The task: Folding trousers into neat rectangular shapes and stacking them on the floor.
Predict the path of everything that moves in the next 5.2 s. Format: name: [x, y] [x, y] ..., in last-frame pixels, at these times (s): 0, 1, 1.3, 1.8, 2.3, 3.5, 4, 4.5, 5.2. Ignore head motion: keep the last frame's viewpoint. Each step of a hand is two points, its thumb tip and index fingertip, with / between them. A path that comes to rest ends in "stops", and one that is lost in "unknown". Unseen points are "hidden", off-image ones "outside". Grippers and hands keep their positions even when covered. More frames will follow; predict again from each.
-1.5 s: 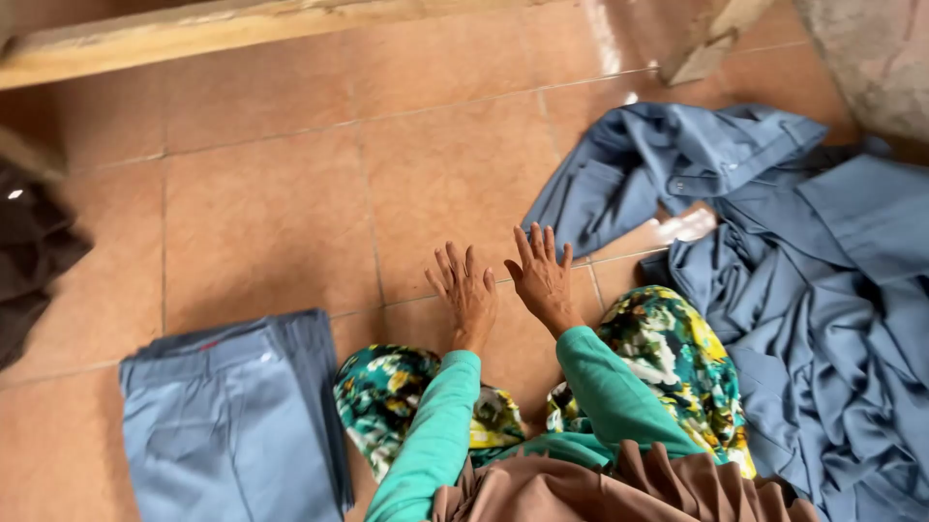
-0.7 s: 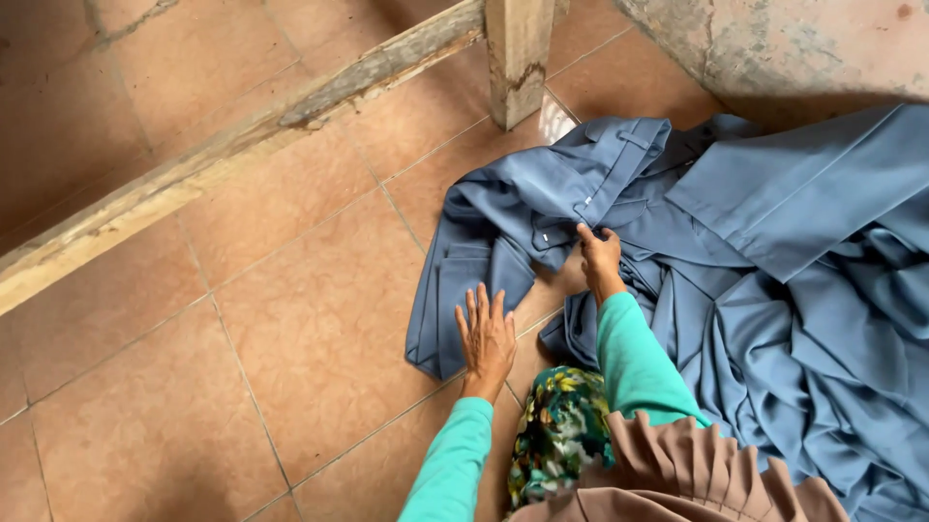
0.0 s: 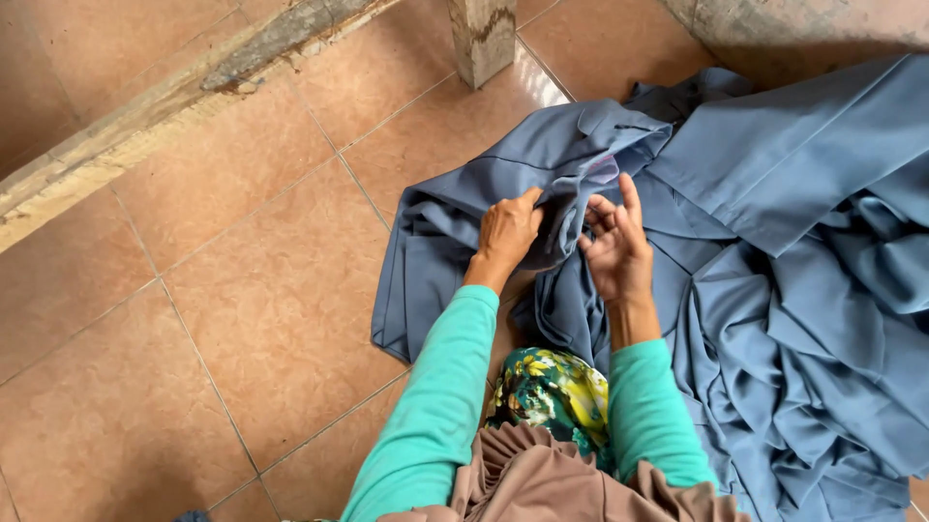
blue-grey trousers: [508, 196] [332, 246] [241, 346] [261, 365] [267, 364] [362, 330] [348, 316] [133, 335] [269, 353]
left hand: [540, 210]/[542, 194] [211, 254]/[234, 248] [188, 319]/[177, 299] [149, 484]/[193, 473] [226, 426]/[227, 465] [328, 371]/[324, 377] [244, 348]/[246, 360] unknown
right hand: [619, 209]/[622, 177] [242, 164]/[217, 88] [102, 291]/[92, 255] [380, 372]/[371, 331] [382, 331]/[342, 313] [640, 295]/[643, 261] [577, 253]/[584, 227] [469, 261]/[477, 225] [521, 271]/[539, 236]

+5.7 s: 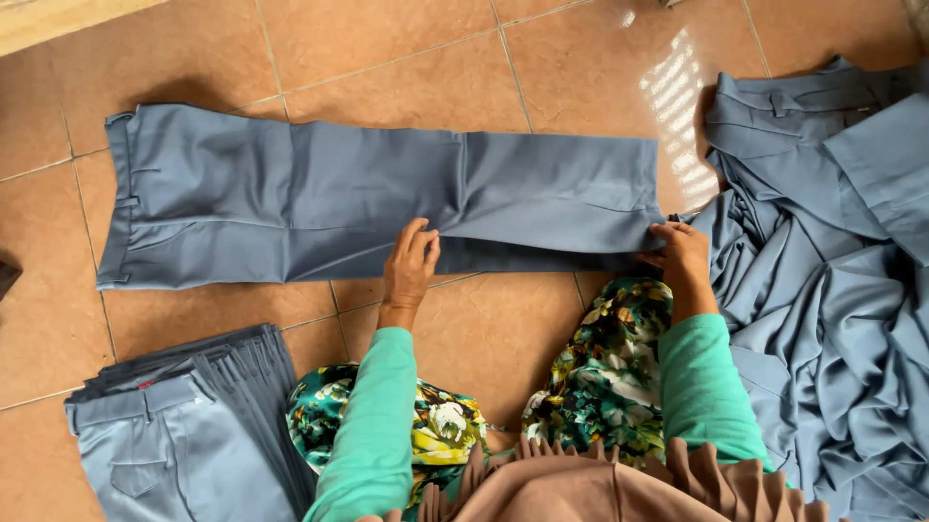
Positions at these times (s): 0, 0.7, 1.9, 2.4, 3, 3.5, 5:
blue-grey trousers: [385, 200] [378, 202] [390, 223] [401, 226] [428, 247] [434, 240] [442, 258]
left hand: [435, 239]/[434, 240] [438, 279]/[438, 247] [401, 250]/[406, 266] [416, 295]/[410, 272] [383, 287]/[392, 280] [391, 294]/[348, 294] [455, 330]/[458, 349]
right hand: [652, 225]/[656, 226] [615, 235]/[640, 230] [534, 241]/[547, 219] [574, 257]/[583, 238] [424, 260]/[436, 204] [492, 334]/[497, 283] [515, 283]/[535, 259]

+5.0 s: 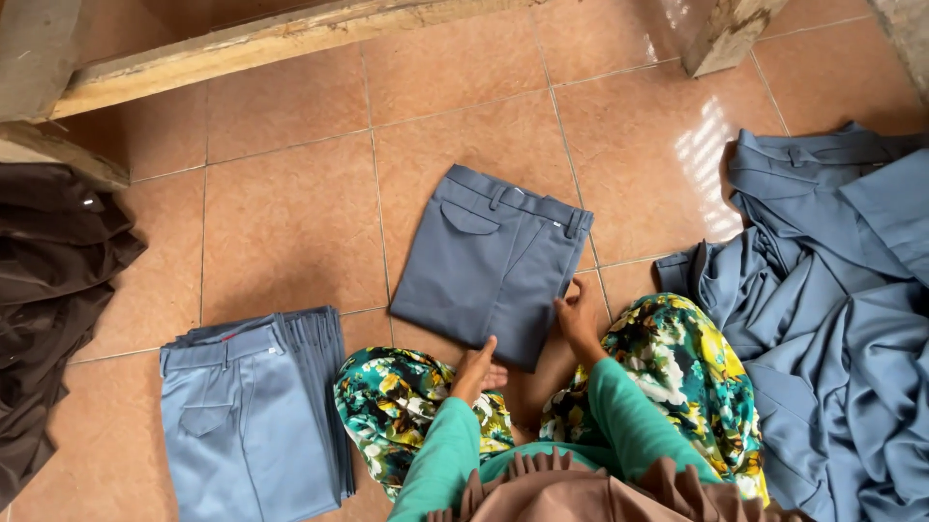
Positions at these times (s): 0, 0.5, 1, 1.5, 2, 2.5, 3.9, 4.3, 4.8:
blue-grey trousers: [491, 268] [490, 264] [490, 254] [435, 256] [168, 442] [246, 447] [234, 462] stops
left hand: [495, 336]/[495, 359] [488, 335]/[482, 354] [489, 314]/[474, 314] [392, 281]/[381, 273] [241, 515]/[230, 515] [295, 519]/[280, 517] [331, 349]/[293, 339] [383, 323]/[352, 308] [482, 304]/[460, 277]
right hand: [555, 298]/[575, 279] [558, 252]/[566, 255] [552, 261]/[569, 264] [503, 201]/[516, 197] [233, 341]/[258, 295] [308, 371]/[321, 332] [355, 329]/[343, 294] [409, 311]/[408, 270] [497, 294]/[509, 256]

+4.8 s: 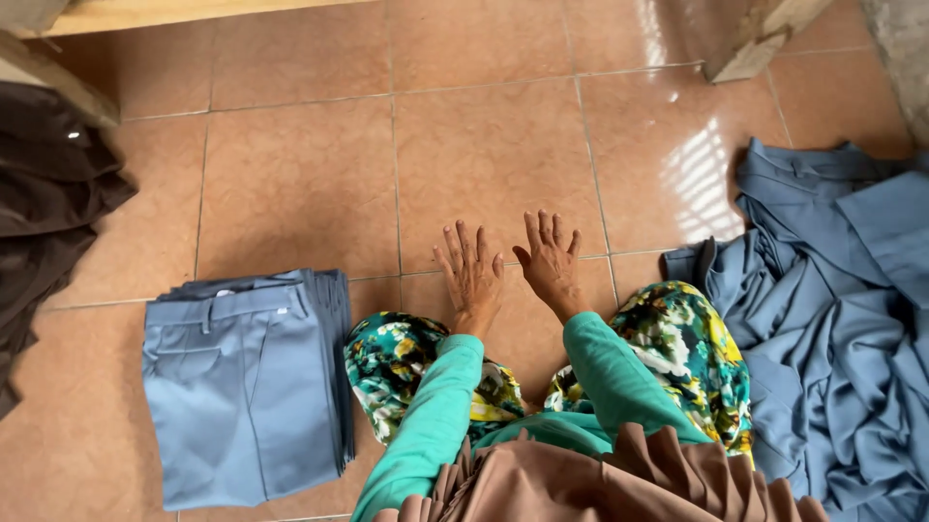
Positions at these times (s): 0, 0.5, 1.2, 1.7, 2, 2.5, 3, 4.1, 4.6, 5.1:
blue-grey trousers: [893, 232] [893, 232] [893, 232] [893, 232] [893, 232] outside outside [808, 276] [689, 302] [671, 303]
left hand: [500, 257]/[480, 229] [635, 267]/[627, 235] [741, 387]/[764, 352] [726, 381]/[751, 351] [726, 372]/[746, 347] [731, 363]/[746, 342] [794, 318]/[786, 299] [720, 208]/[723, 227] [641, 258]/[621, 232] [575, 299]/[570, 257]
right hand: [514, 250]/[528, 215] [645, 262]/[675, 236] [806, 449]/[853, 442] [912, 417]/outside [915, 380]/[916, 350] outside [813, 382]/[820, 347] [769, 365]/[798, 306] [662, 360]/[646, 337] [597, 238]/[594, 231]

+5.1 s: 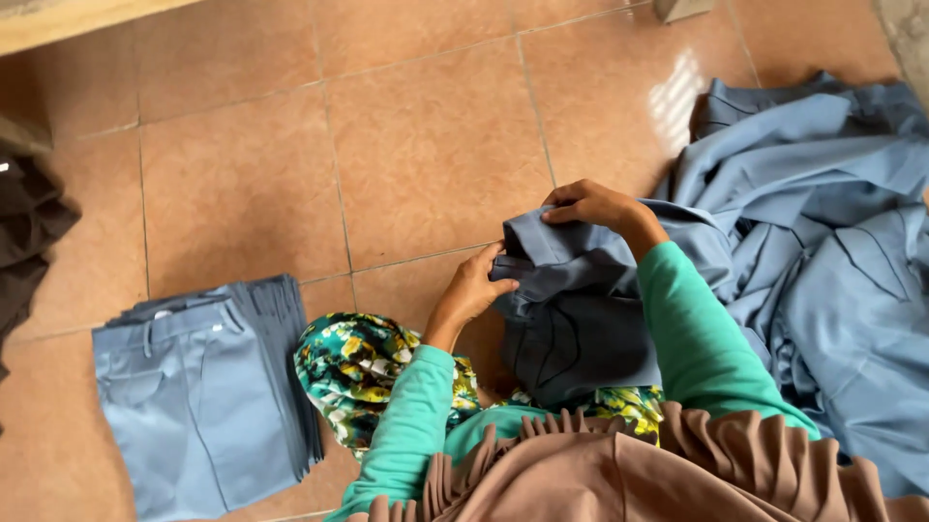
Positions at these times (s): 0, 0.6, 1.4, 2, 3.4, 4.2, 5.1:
blue-grey trousers: [617, 283] [530, 271] [534, 277] [534, 253] [474, 190] [400, 211] [406, 208]
left hand: [522, 285]/[515, 241] [414, 242]/[399, 228] [428, 252]/[416, 251] [407, 217]/[408, 204] [449, 232]/[456, 249] [243, 264]/[259, 273] [343, 249]/[344, 266]
right hand: [540, 219]/[540, 211] [448, 223]/[441, 213] [549, 240]/[553, 230] [611, 208]/[625, 205] [496, 259]/[498, 262] [508, 264]/[509, 268] [526, 256]/[528, 252]

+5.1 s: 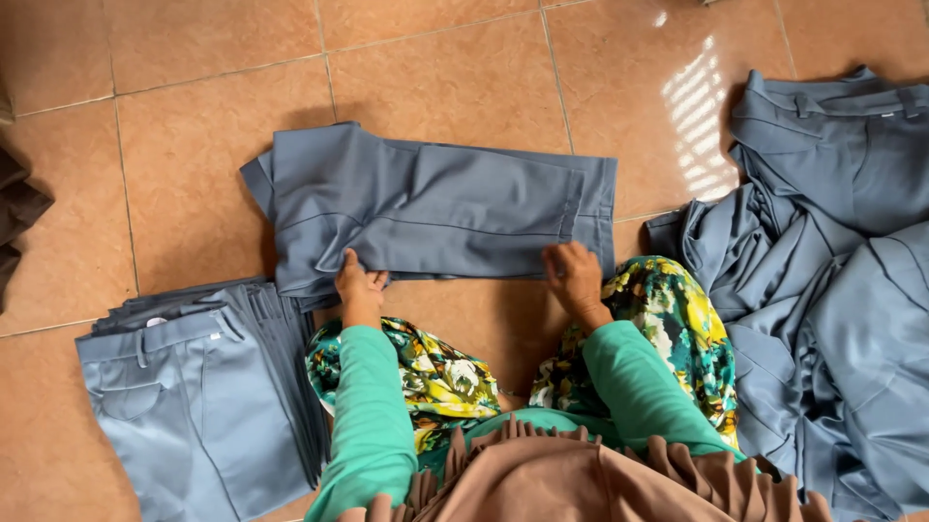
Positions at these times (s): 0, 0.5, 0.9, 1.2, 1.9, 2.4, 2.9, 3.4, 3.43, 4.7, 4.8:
blue-grey trousers: [428, 210] [426, 207] [432, 214] [431, 212] [435, 215] [510, 187] [476, 196] [466, 202] [465, 203] [482, 210] [481, 219]
left hand: [349, 244]/[349, 260] [367, 238]/[362, 244] [403, 258]/[401, 271] [392, 256]/[398, 274] [428, 238]/[429, 226] [574, 230]/[569, 216] [527, 198]/[545, 202] [476, 222]/[468, 191] [474, 221]/[470, 192] [470, 222]/[472, 220] [409, 211]/[414, 238]
right hand: [546, 256]/[549, 252] [575, 190]/[581, 189] [598, 229]/[608, 219] [595, 233]/[608, 225] [588, 224]/[622, 209] [738, 143]/[734, 113] [560, 164]/[569, 137] [647, 210]/[662, 199] [645, 210]/[661, 199] [492, 198]/[498, 186] [476, 215]/[479, 201]

